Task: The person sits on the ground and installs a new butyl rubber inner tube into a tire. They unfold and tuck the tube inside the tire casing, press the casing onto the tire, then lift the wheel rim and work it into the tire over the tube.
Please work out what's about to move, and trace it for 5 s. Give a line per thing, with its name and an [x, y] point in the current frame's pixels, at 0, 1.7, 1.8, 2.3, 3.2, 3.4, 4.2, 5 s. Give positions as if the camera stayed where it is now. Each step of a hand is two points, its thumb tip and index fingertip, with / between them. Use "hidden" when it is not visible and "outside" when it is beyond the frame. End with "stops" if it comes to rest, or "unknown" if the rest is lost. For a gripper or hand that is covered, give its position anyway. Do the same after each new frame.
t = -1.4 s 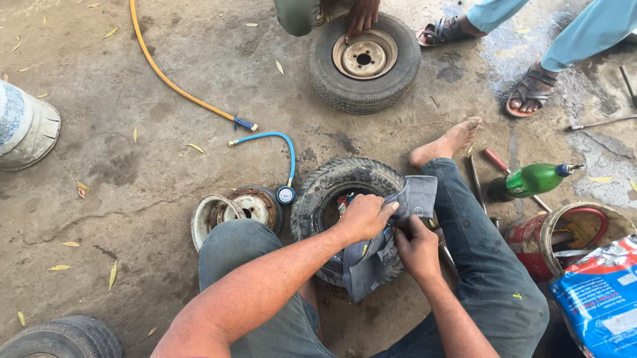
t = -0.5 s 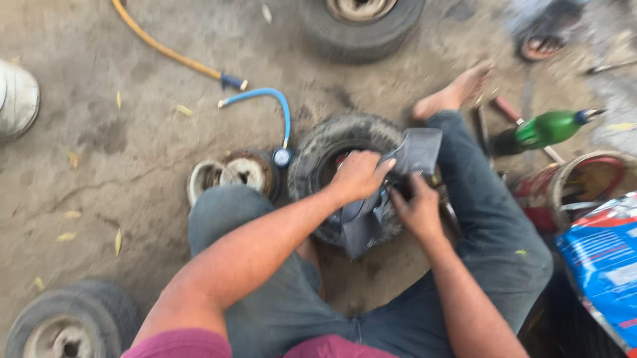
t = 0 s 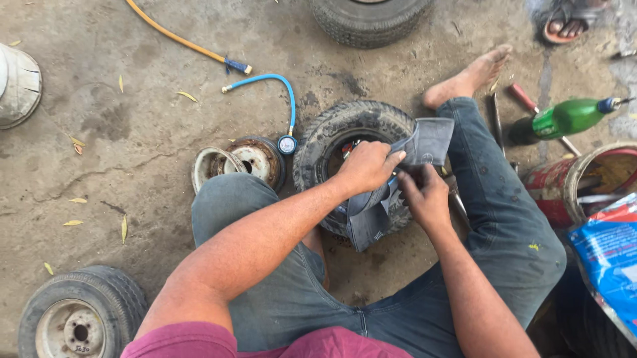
grey rubber inner tube: [413, 151] [397, 148] [399, 151] [388, 160] hidden hidden [384, 137] [426, 161]
worn black tire casing: [358, 167] [374, 169] [372, 169] [374, 167] [436, 130] [423, 137] [353, 173] [367, 176]
steel tool with red handle: hidden hidden hidden hidden hidden [370, 211] [346, 278] [346, 278]
left hand: [404, 154]/[384, 164] [389, 76]/[378, 74] [391, 82]/[378, 75] [379, 106]/[365, 97] [363, 196]/[360, 192] [352, 230]/[350, 230] [311, 100]/[300, 91] [460, 142]/[461, 124]
right hand: [402, 176]/[409, 175] [353, 191]/[364, 184] [352, 198]/[363, 184] [348, 209]/[362, 189] [473, 97]/[452, 94] [455, 99]/[435, 100] [347, 182]/[362, 179] [364, 200]/[364, 187]

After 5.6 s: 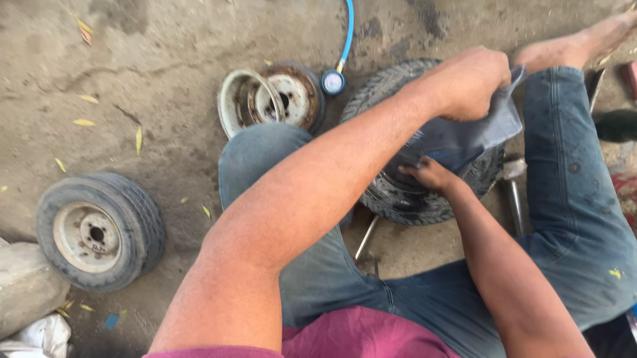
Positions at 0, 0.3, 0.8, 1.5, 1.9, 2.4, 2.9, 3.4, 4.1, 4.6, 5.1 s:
grey rubber inner tube: [463, 134] [437, 134] [462, 145] [449, 134] [439, 134] [455, 138] [423, 108] [424, 117] [437, 122] [420, 125] [442, 126]
worn black tire casing: [420, 141] [420, 141] [420, 141] [420, 141] [420, 141] [420, 141] [439, 138] stops
left hand: [468, 102]/[485, 102] [448, 107]/[448, 104] [455, 110]/[476, 114] [427, 121]/[432, 116] [444, 105]/[437, 99] [443, 130]/[445, 122] [402, 93]/[402, 82] [410, 103]/[399, 97] [442, 97]/[448, 87] [421, 95]/[415, 90] [425, 101]/[440, 93]
right hand: [395, 168]/[417, 162] [393, 176]/[403, 167] [391, 145]/[399, 148] [397, 142]/[405, 133] [380, 161]/[383, 147] [379, 148]/[380, 136] [371, 182]/[392, 160] [400, 164]/[407, 142] [397, 154]/[414, 135] [382, 159]/[395, 142] [399, 132]/[397, 132]

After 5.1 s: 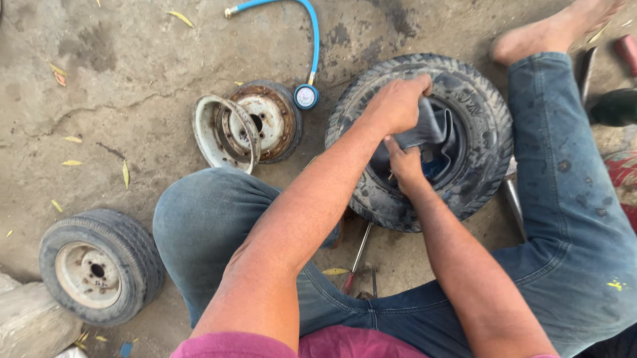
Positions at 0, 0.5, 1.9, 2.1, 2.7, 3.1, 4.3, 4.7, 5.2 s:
grey rubber inner tube: [426, 127] [406, 133] [386, 132] [383, 130] [391, 123] [395, 123] [407, 110] [408, 108] [388, 125]
left hand: [404, 103]/[418, 94] [390, 108]/[395, 95] [366, 97]/[375, 41] [364, 89]/[377, 41] [359, 95]/[373, 49] [354, 96]/[366, 50] [349, 96]/[356, 56] [328, 74]/[327, 33] [327, 82]/[327, 46]
right hand: [383, 137]/[382, 137] [391, 137]/[390, 132] [414, 110]/[397, 117] [409, 107]/[407, 111] [419, 110]/[412, 104] [420, 120]/[415, 112] [437, 123]/[434, 119] [438, 118]/[432, 114] [414, 107]/[402, 111]

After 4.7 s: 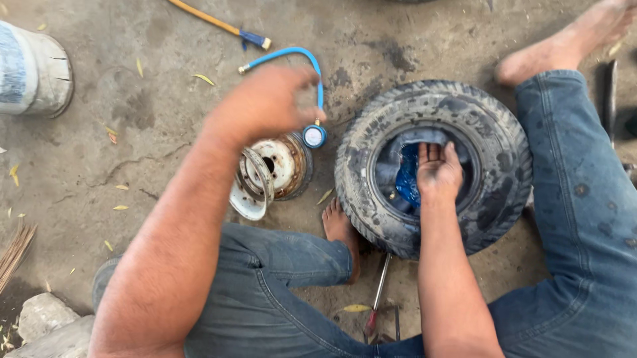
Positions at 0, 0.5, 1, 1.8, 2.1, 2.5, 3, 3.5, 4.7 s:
grey rubber inner tube: [418, 137] [397, 157] [391, 168] stops
orange air hose with blue nozzle: [214, 21] [214, 21] [214, 21] [207, 3] [213, 41] [239, 130] [261, 250] [294, 282] [278, 254]
left hand: [321, 120]/[319, 83] [324, 125]/[322, 93] [317, 122]/[313, 111] [275, 53]/[276, 45] [359, 106]/[355, 92] [457, 204]/[463, 158] [409, 305]/[400, 295] [416, 283]/[415, 270] [431, 216]/[407, 205]
right hand: [453, 144]/[446, 140] [425, 135]/[413, 140] [419, 155]/[425, 145] [576, 206]/[583, 168] [450, 173]/[458, 144] [480, 171]/[482, 154] [494, 135]/[520, 134] [404, 194]/[418, 187] [431, 173]/[457, 167]

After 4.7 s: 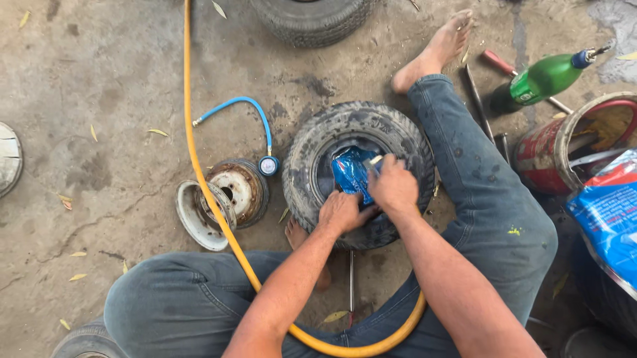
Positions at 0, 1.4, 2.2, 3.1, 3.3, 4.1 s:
grey rubber inner tube: [326, 169] [326, 169] [345, 145] [340, 151] [342, 149] [348, 146]
orange air hose with blue nozzle: [244, 261] [258, 273] [263, 254] [261, 244] [258, 238] [257, 235]
left hand: [377, 209]/[357, 206] [412, 241]/[399, 237] [376, 190]/[377, 185] [376, 189]/[377, 172] [372, 197]/[377, 170] [370, 201]/[377, 186]
right hand: [368, 172]/[386, 163] [489, 109]/[481, 116] [380, 151]/[397, 161] [386, 194]/[402, 191] [389, 196]/[398, 192] [388, 201]/[394, 193]

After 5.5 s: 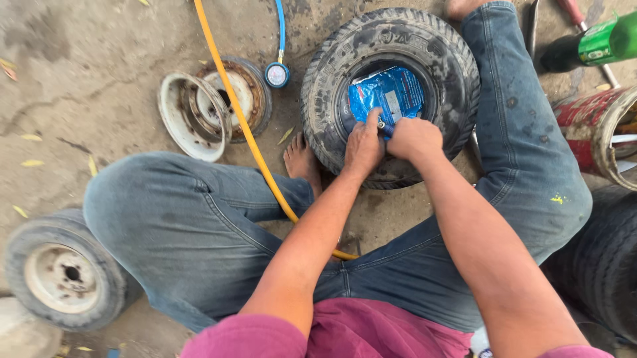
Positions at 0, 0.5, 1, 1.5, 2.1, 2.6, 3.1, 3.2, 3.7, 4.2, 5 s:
orange air hose with blue nozzle: [257, 155] [249, 152] [248, 161] [254, 163] [304, 197] [309, 196] stops
white ring-shaped rim half: [194, 116] [194, 116] [194, 116] [194, 116] [194, 116] [188, 131] [280, 107] [331, 111] [347, 126] [337, 121] [347, 138]
left hand: [379, 135]/[380, 109] [326, 173]/[360, 131] [321, 177]/[350, 147] [352, 91]/[342, 33] [261, 39]/[256, 34] [214, 109]/[207, 109] [212, 87]/[214, 78] [256, 91]/[259, 74] [305, 101]/[316, 88] [315, 106]/[328, 94] [308, 118]/[315, 110]
right hand: [397, 138]/[404, 135] [376, 132]/[386, 128] [366, 145]/[373, 138] [420, 99]/[440, 99] [469, 62]/[481, 52] [500, 82]/[495, 80] [417, 120]/[425, 94] [398, 143]/[407, 99] [376, 142]/[389, 125] [358, 121]/[359, 89] [363, 125]/[362, 94]

